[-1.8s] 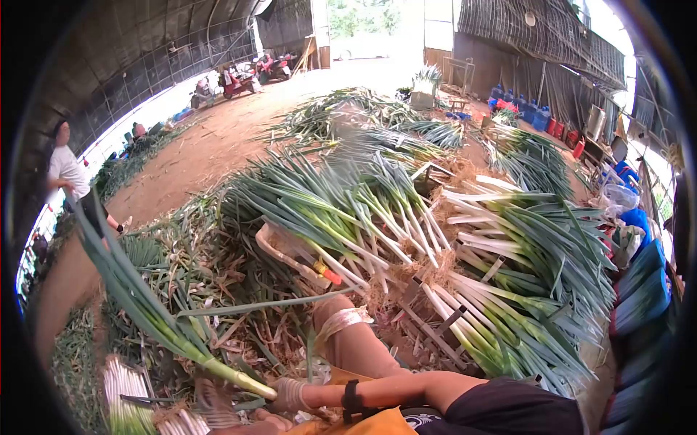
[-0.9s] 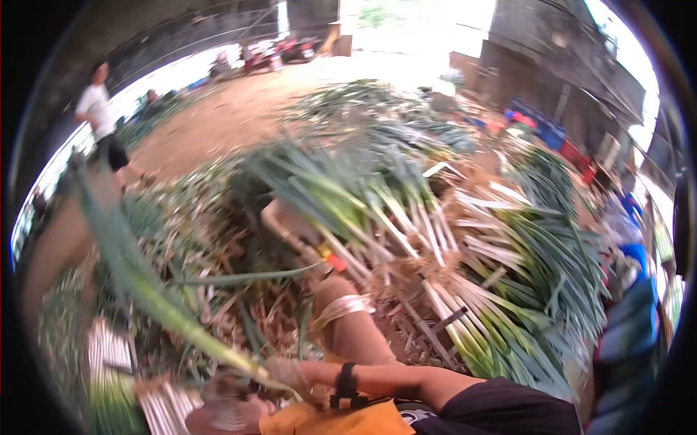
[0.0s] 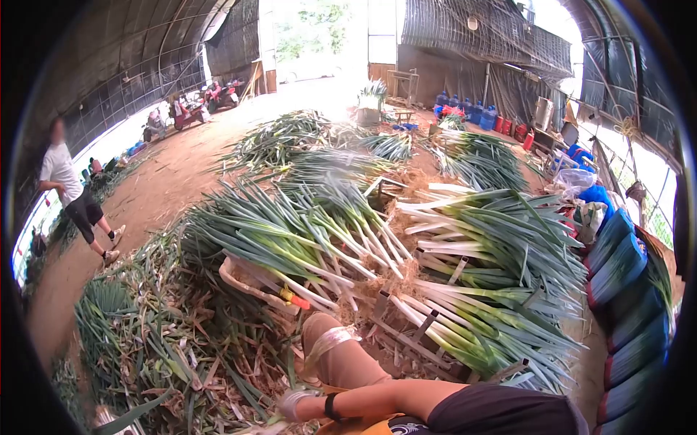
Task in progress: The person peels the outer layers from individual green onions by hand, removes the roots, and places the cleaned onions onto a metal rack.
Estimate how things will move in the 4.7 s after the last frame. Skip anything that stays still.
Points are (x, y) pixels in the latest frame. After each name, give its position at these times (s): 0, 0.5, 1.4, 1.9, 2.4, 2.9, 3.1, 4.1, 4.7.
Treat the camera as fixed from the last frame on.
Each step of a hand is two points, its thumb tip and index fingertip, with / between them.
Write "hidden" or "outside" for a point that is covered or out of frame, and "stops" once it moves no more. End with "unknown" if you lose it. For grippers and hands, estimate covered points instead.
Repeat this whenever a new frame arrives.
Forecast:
green onion with long white stalk: hidden hidden (138, 393) (132, 408) (168, 388) (166, 421) (162, 427) outside (153, 420)

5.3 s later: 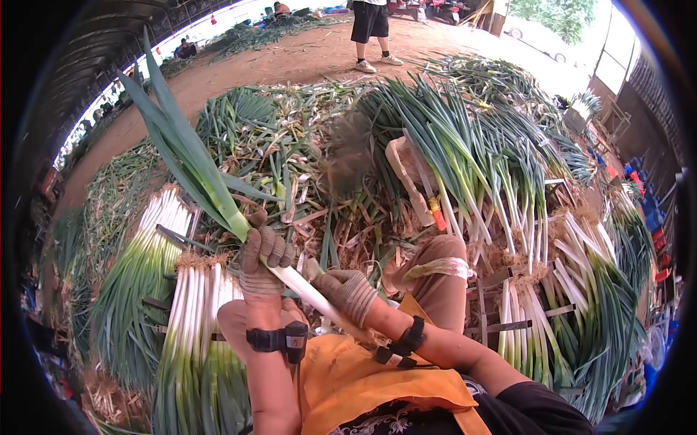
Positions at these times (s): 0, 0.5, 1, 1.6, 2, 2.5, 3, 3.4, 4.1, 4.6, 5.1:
green onion with long white stalk: (242, 228) (179, 242) (250, 246) (234, 247) (245, 248) (229, 244) (216, 234) (213, 248) (221, 252) (279, 258) (174, 327)
left hand: (249, 232)/(264, 215) (170, 218)/(174, 214) (255, 233)/(261, 235) (237, 227)/(242, 228) (255, 235)/(255, 237) (231, 225)/(237, 230) (213, 215)/(217, 218) (209, 225)/(213, 230) (220, 233)/(225, 243) (252, 237)/(265, 228) (84, 332)/(85, 303)
right hand: (320, 275)/(317, 287) (404, 344)/(403, 342) (310, 294)/(311, 294) (323, 316)/(319, 293) (340, 311)/(345, 315) (373, 279)/(363, 284) (364, 333)/(369, 317) (422, 327)/(417, 313) (486, 226)/(479, 225) (375, 345)/(370, 342) (320, 304)/(308, 289)

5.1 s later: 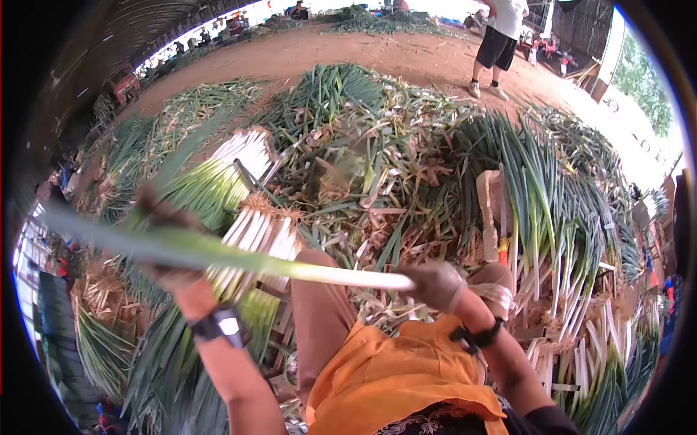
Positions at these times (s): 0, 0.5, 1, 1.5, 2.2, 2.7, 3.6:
green onion with long white stalk: (256, 263) (242, 300) (244, 298) (206, 273) stops
left hand: (133, 228)/(153, 198) (244, 309)/(245, 299) (155, 336)/(151, 338) (206, 298)/(197, 288) (200, 287)/(194, 280) (207, 290)/(200, 287) (207, 288)/(203, 282)
right hand: (402, 294)/(397, 275) (326, 253)/(323, 252) (334, 240)/(325, 234) (280, 223)/(273, 216) (249, 259)/(238, 243) (244, 246)/(242, 244) (229, 238)/(239, 242)

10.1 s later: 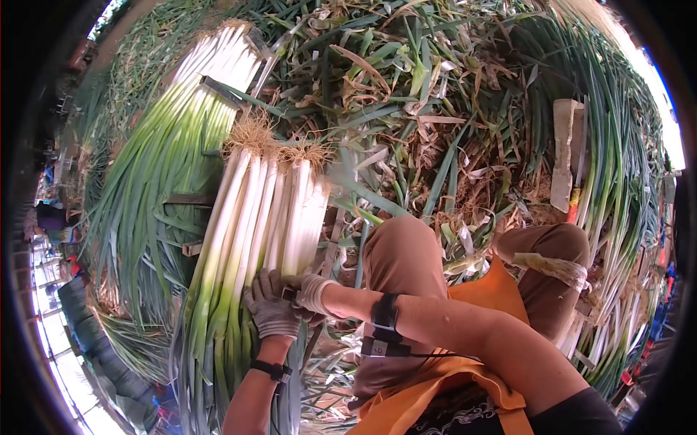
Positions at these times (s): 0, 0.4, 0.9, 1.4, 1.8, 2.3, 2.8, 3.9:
left hand: (297, 298)/(282, 276) (296, 299)/(274, 274) (279, 299)/(259, 278) (209, 303)/(202, 304) (207, 302)/(205, 304) (207, 289)/(201, 296) (205, 281)/(198, 283) (468, 138)/(470, 136)
right hand: (283, 284)/(289, 304) (312, 310)/(313, 310) (481, 328)/(469, 302) (484, 294)/(480, 283) (478, 298)/(476, 289) (470, 296)/(467, 285) (474, 271)/(474, 265) (462, 162)/(465, 165)

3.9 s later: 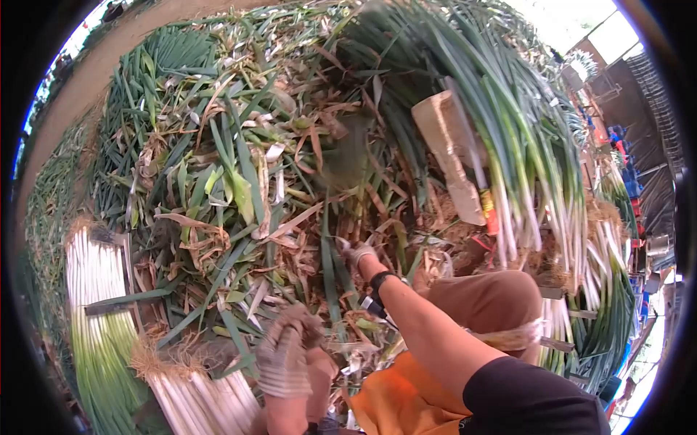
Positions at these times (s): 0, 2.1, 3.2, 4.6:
left hand: (293, 321)/(297, 309) (434, 412)/(418, 405) outside unknown
right hand: (342, 250)/(349, 247) outside outside outside

